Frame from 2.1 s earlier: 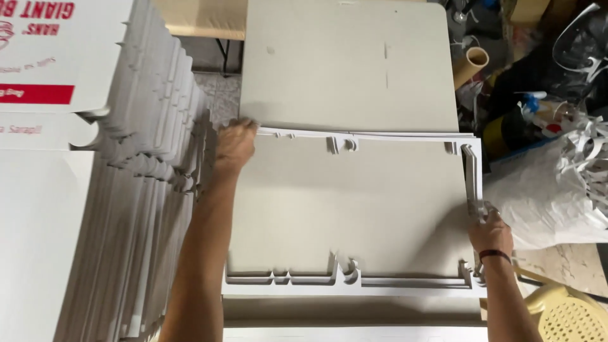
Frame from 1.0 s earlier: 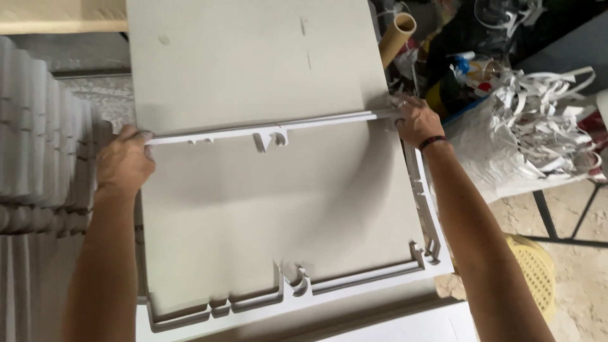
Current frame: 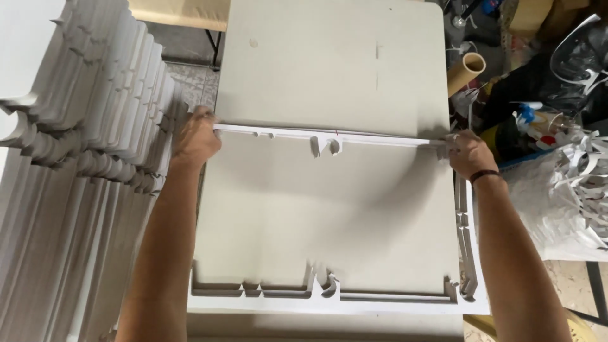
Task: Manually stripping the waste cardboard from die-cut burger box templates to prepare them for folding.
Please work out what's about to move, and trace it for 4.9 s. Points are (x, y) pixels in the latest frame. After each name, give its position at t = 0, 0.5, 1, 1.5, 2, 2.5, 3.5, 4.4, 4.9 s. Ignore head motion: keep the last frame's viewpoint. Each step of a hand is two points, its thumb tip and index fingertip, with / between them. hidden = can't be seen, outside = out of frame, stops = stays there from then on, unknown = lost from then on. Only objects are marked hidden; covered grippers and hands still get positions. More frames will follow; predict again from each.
white cardboard waste frame: (333, 219) (329, 219) (323, 212) (328, 224) (327, 238) (321, 241) (325, 247) outside outside
left hand: (219, 131)/(219, 124) (218, 131)/(207, 108) (190, 268)/(165, 251) (196, 272)/(170, 262) (218, 299)/(232, 291) (219, 312)/(233, 289) (214, 302)/(236, 285) outside outside
right hand: (456, 151)/(444, 139) (450, 153)/(449, 135) (463, 279)/(471, 267) (462, 282)/(469, 279) (405, 313)/(403, 297) (400, 315)/(409, 320) (399, 301)/(400, 298) outside outside

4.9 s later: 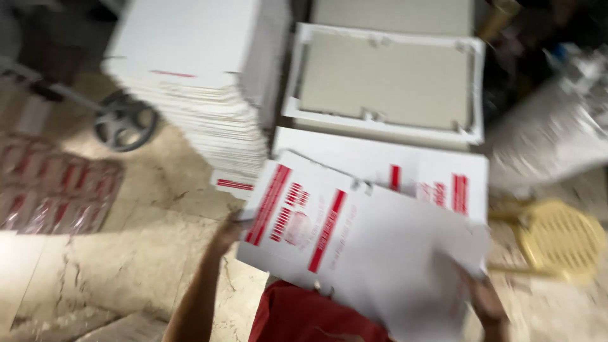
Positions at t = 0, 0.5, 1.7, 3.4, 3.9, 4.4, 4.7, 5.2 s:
stripped burger box template: (361, 245) (269, 120) (177, 10) hidden hidden hidden hidden (186, 67)
die-cut burger box sheets with waste border: (399, 171) (399, 171) (399, 171) (360, 191) (340, 188) (358, 195) (355, 186) (371, 201)
left hand: (256, 222)/(257, 211) (102, 69)/(92, 41) (144, 92)/(139, 67) (259, 218)/(248, 213) unknown

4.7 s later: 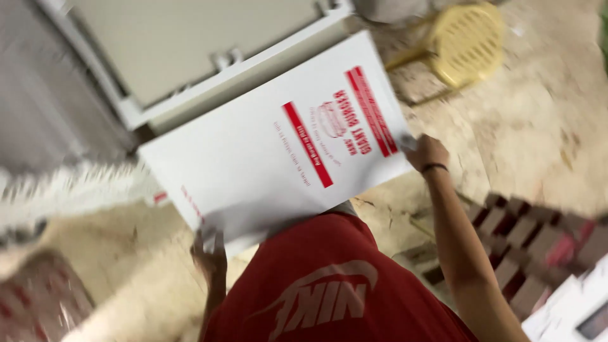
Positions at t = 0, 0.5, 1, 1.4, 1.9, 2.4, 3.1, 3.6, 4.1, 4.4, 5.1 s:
die-cut burger box sheets with waste border: (280, 143) (296, 156) (288, 161) (278, 167) (280, 177) (292, 185) (295, 164) (297, 163) (283, 165) (281, 166) (277, 169)
left hand: (219, 231)/(206, 223) (211, 227)/(195, 229) (214, 238)/(204, 238) (263, 250)/(279, 240) (226, 249)/(227, 245) (221, 264)/(202, 268) (388, 157)/(358, 123) (376, 139)/(354, 107) (331, 87)/(326, 77) (339, 113)/(343, 84) (345, 133)/(351, 109)
right hand: (403, 146)/(417, 148) (402, 141)/(408, 143) (418, 151)/(407, 133) (414, 130)/(422, 120) (409, 152)/(412, 145) (416, 169)/(408, 165) (414, 177)/(412, 198) (416, 195)/(414, 181) (376, 84)/(385, 108) (375, 83)/(387, 97) (366, 99)/(386, 113)

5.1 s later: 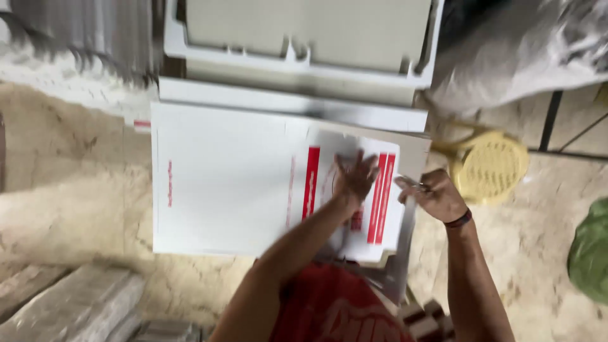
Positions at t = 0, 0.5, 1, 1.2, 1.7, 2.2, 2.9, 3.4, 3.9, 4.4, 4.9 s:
die-cut burger box sheets with waste border: (285, 185) (300, 182) (290, 179) (297, 174) (297, 173) (298, 171) (302, 189) (306, 192) (276, 209) (274, 202) (271, 205)
left hand: (360, 185)/(378, 169) (279, 159)/(271, 127) (272, 206)/(293, 184) (270, 244)/(301, 229) (279, 229)/(316, 240) (287, 232)/(317, 228) (296, 225)/(327, 217) (186, 241)/(222, 214) (177, 229)/(215, 211) (180, 214)/(220, 209) (178, 204)/(223, 203)
right hand: (404, 180)/(412, 202) (441, 235)/(429, 234) (309, 242)/(311, 238) (316, 239)/(316, 242) (300, 233)/(298, 234) (301, 231)/(305, 232) (298, 240)/(283, 255) (297, 246)/(284, 258) (180, 248)/(179, 248) (181, 239)/(178, 252) (147, 235)/(163, 235)

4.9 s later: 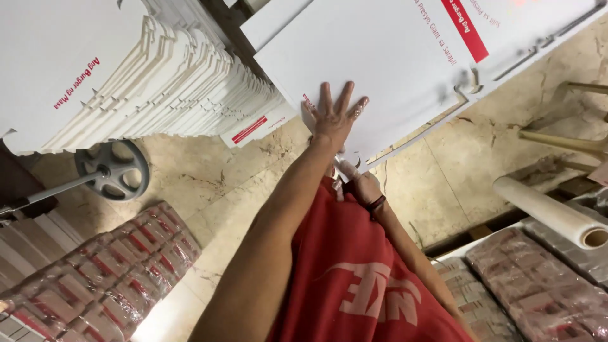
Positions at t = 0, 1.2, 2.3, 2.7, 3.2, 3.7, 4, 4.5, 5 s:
die-cut burger box sheets with waste border: (418, 52) (429, 40) (534, 114) (534, 70) (409, 57) (401, 50) (409, 27) (384, 40) (394, 30)
left hand: (328, 130)/(364, 101) (316, 56)/(296, 36) (416, 4)/outside (330, 83)/(319, 87) (297, 88)/(286, 93) (328, 125)/(313, 131) (331, 124)/(305, 138) outside outside
right hand: (329, 162)/(335, 166) (360, 160)/(355, 165) outside outside outside outside/(596, 18) outside outside outside

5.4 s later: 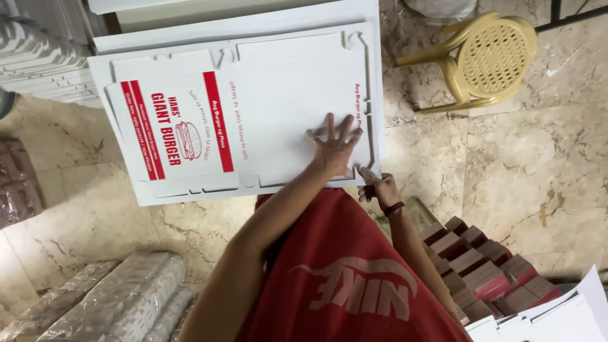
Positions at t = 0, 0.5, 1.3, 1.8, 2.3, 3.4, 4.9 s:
die-cut burger box sheets with waste border: (237, 116) (237, 114) (249, 117) (249, 120) (247, 121) (240, 116) (220, 117)
left hand: (345, 171)/(358, 131) (338, 160)/(358, 129) (264, 162)/(273, 133) (247, 178)/(259, 137) (241, 168)/(259, 133) (229, 170)/(252, 166) (107, 99)/(64, 81)
right hand: (361, 167)/(357, 179) (354, 162)/(353, 177) (358, 177)/(347, 186) (266, 176)/(269, 175) (263, 176)/(256, 181) (249, 179)/(245, 186) (360, 134)/(379, 138)

